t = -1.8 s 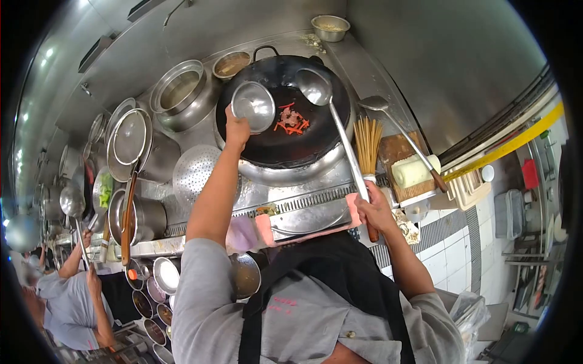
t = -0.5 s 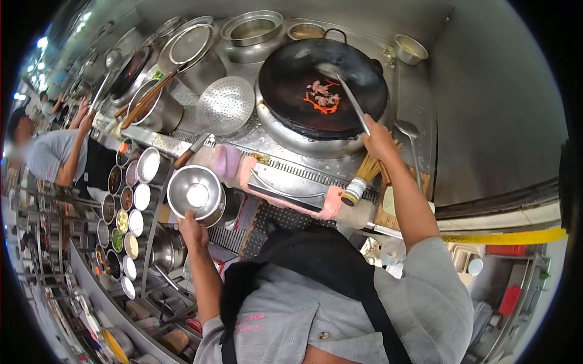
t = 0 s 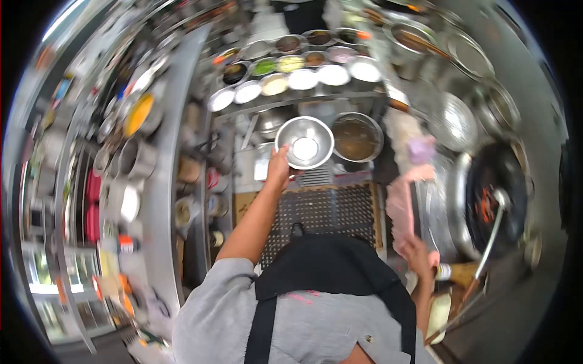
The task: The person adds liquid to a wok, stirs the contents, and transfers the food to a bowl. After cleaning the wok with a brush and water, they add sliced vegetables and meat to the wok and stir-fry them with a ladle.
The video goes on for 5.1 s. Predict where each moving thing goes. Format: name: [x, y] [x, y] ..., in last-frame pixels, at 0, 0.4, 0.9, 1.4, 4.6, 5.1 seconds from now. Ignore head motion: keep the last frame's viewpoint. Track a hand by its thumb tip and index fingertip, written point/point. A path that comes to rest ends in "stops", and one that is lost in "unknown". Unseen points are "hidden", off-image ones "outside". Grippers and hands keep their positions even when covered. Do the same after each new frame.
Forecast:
small steel bowl: [304, 143] [160, 209] hidden hidden hidden hidden
long steel ladle with wooden handle: [490, 241] [490, 241] [490, 241] [493, 240] [503, 225] [498, 237]
left hand: [285, 145]/[287, 144] [157, 221]/[161, 220] [182, 212]/[179, 208] [337, 220]/[342, 217] unknown
right hand: [402, 246]/[402, 240] [396, 262]/[402, 256] [392, 250]/[394, 250] [482, 258]/[494, 250] [494, 240]/[494, 237] [489, 253]/[489, 249]

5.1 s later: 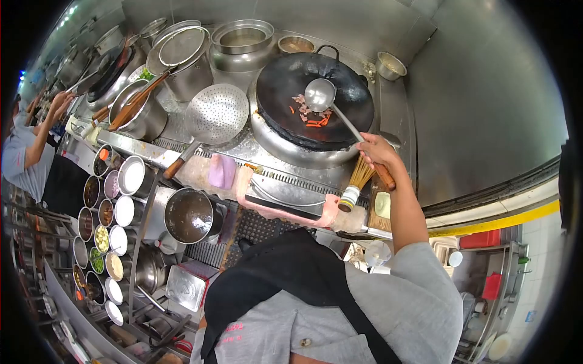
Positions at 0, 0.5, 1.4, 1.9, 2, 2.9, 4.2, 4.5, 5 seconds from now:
long steel ladle with wooden handle: [349, 126] [342, 116] [345, 124] [351, 125] [356, 132] [362, 125] [344, 123] [345, 120] [349, 130]
right hand: [357, 146]/[354, 141] [349, 137]/[347, 133] [367, 153]/[360, 133] [379, 159]/[370, 135] [385, 169]/[375, 144] [391, 149]/[375, 126] [357, 151]/[354, 132] [367, 152]/[360, 132] [365, 159]/[360, 138]

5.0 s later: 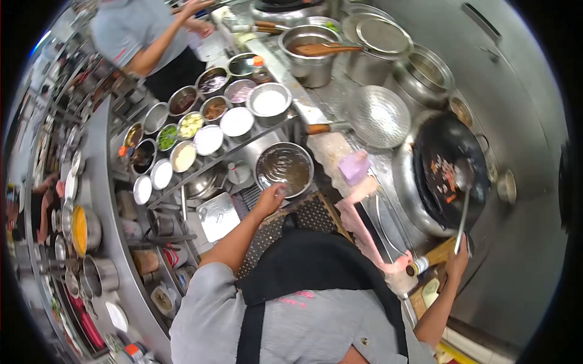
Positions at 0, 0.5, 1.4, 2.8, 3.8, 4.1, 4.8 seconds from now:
long steel ladle with wooden handle: [463, 221] [453, 211] [462, 219] [456, 218] [465, 224] stops
dark sauce bottle with orange cap: [133, 155] [133, 155] [136, 156] [93, 148] [425, 139] [433, 130] [424, 143]
left hand: [281, 195]/[285, 187] [174, 150]/[170, 144] [128, 164]/[124, 162] [79, 128]/[66, 132] [438, 166]/[459, 158] [446, 157]/[462, 152] [438, 170]/[454, 161]
right hand: [456, 250]/[464, 233] [446, 249]/[454, 230] [454, 245]/[464, 229] [455, 263]/[462, 240] [448, 250]/[462, 238] stops

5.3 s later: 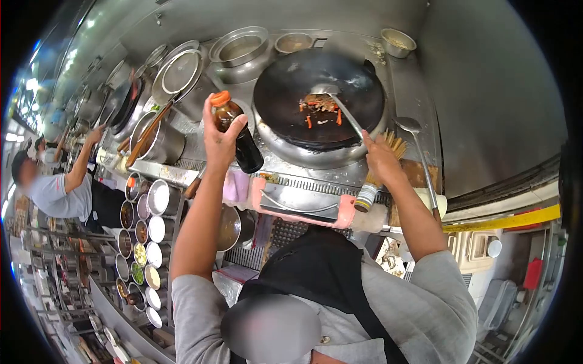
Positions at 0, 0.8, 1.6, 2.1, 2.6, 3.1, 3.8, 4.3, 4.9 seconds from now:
long steel ladle with wooden handle: [354, 125] [333, 142] [333, 142] [335, 135] [348, 150] [359, 119] [343, 120] [355, 125] [352, 112]
dark sauce bottle with orange cap: [237, 134] [125, 319] [132, 302] stops
left hand: [243, 117]/[214, 95] [114, 311]/[109, 319] [126, 300]/[125, 304] [158, 312]/[151, 315] [253, 287]/[243, 284] [252, 281]/[243, 277] [252, 277]/[244, 272] [254, 276]/[245, 272] [251, 272]/[244, 269]
right hand: [374, 154]/[367, 131] [345, 229]/[348, 219] [327, 178]/[328, 162] [350, 168]/[349, 153] [376, 178]/[368, 159] [367, 138]/[364, 131] [355, 145]/[352, 134] [367, 151]/[366, 135] [380, 131]/[366, 113]

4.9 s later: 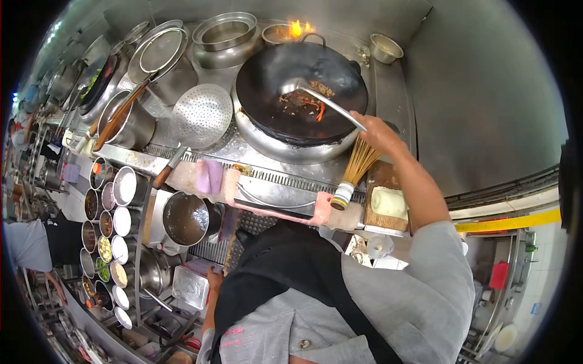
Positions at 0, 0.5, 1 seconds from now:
long steel ladle with wooden handle: [340, 110] [363, 123] [344, 124]
left hand: [219, 268]/[212, 264] [222, 265]/[214, 260] [232, 281]/[224, 279]
right hand: [365, 133]/[353, 113] [381, 150]/[377, 129] [357, 149]/[355, 128]

